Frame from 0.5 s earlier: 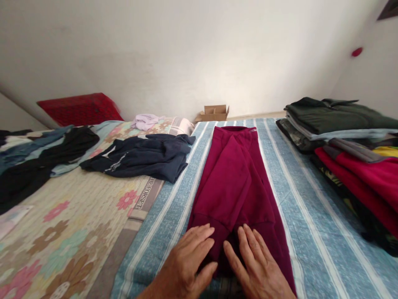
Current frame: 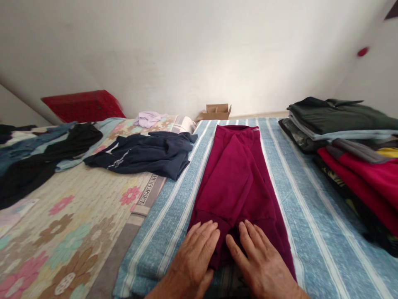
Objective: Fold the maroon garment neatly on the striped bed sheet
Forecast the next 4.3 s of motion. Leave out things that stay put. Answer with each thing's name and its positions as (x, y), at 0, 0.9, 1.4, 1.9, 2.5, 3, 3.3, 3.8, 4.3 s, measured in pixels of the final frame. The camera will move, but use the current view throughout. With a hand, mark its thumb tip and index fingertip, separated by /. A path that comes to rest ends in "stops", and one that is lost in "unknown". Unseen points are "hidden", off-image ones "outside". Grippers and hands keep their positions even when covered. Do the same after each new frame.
maroon sweatshirt: (238, 188) (238, 188) (237, 179) (237, 173) stops
left hand: (199, 268)/(222, 234) (202, 243)/(222, 228) (203, 230)/(224, 216) unknown
right hand: (239, 258)/(229, 237) (239, 250)/(230, 232) (240, 231)/(232, 217) (240, 216)/(235, 213) (244, 219)/(232, 208) (240, 224)/(230, 207) (230, 220)/(230, 206) (223, 221)/(227, 207) (223, 219)/(225, 206)

